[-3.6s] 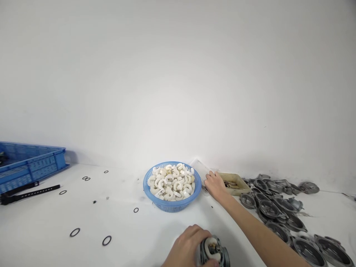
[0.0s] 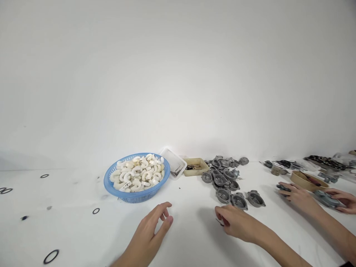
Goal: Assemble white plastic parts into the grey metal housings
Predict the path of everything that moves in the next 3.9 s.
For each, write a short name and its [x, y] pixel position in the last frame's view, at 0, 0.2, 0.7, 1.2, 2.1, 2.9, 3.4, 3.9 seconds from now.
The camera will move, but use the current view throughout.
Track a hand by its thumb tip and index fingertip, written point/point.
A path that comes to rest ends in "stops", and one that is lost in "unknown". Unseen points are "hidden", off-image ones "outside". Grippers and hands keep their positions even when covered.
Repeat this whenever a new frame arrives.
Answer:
left hand: [170, 214]/[173, 209] [170, 214]/[173, 209] [169, 215]/[173, 208] [170, 217]/[174, 207] [171, 220]/[174, 207] [179, 240]/[181, 223] [180, 237]/[181, 221] [180, 236]/[180, 222]
right hand: [233, 227]/[224, 223] [229, 226]/[222, 222] [226, 222]/[216, 215] [225, 219]/[215, 216] [224, 217]/[214, 216] [172, 173]/[173, 168] [171, 173]/[172, 168] [199, 174]/[195, 173]

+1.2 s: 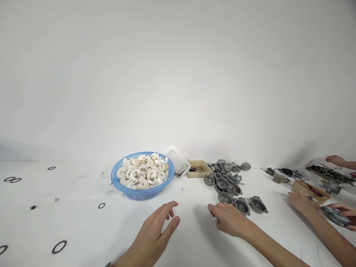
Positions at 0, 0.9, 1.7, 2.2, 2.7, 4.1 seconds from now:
left hand: [176, 215]/[178, 207] [177, 218]/[179, 207] [183, 239]/[185, 222] [185, 236]/[186, 220] [185, 235]/[185, 221] unknown
right hand: [227, 222]/[217, 219] [226, 220]/[216, 219] [175, 174]/[176, 168] [174, 173]/[175, 168] [203, 176]/[199, 175] [194, 204]/[194, 203]

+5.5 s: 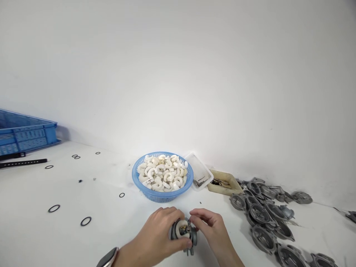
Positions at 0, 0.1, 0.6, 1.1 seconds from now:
grey metal housing with white float: [184, 234] [185, 234] [189, 236] [191, 236]

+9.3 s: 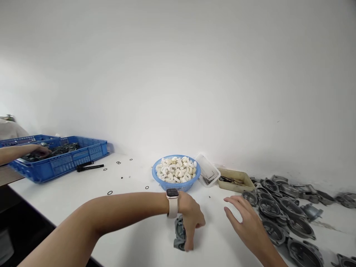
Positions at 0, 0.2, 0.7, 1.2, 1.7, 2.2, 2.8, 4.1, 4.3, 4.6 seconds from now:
grey metal housing: hidden [182, 241] [184, 222] [185, 229] stops
white plastic float: hidden hidden hidden [180, 172] [187, 205] [179, 222] [182, 223] stops
right hand: [227, 207]/[224, 201] [226, 208]/[224, 203] [197, 181]/[195, 179] [178, 170]/[182, 172] [185, 204]/[186, 205] [188, 217]/[187, 215] [208, 183]/[210, 182] [208, 185]/[212, 180] [215, 207]/[221, 209] [225, 255]/[238, 259]

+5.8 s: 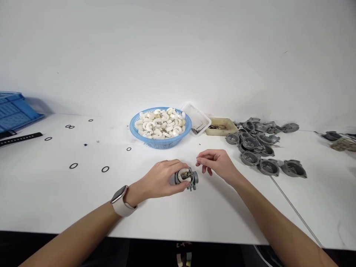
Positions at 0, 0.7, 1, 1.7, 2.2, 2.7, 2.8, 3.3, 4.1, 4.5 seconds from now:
small metal pin: [196, 164] [191, 166] [191, 166] [190, 167] [190, 167] [189, 167] [189, 166] [189, 167] [190, 168] hidden
right hand: [197, 159]/[197, 160] [192, 165]/[193, 166] [192, 163]/[193, 164] [190, 163]/[192, 164] [190, 164]/[192, 164] [189, 164]/[190, 164] [189, 164]/[190, 165] [189, 164]/[188, 164] [189, 164]/[190, 165] [192, 166]/[189, 167]

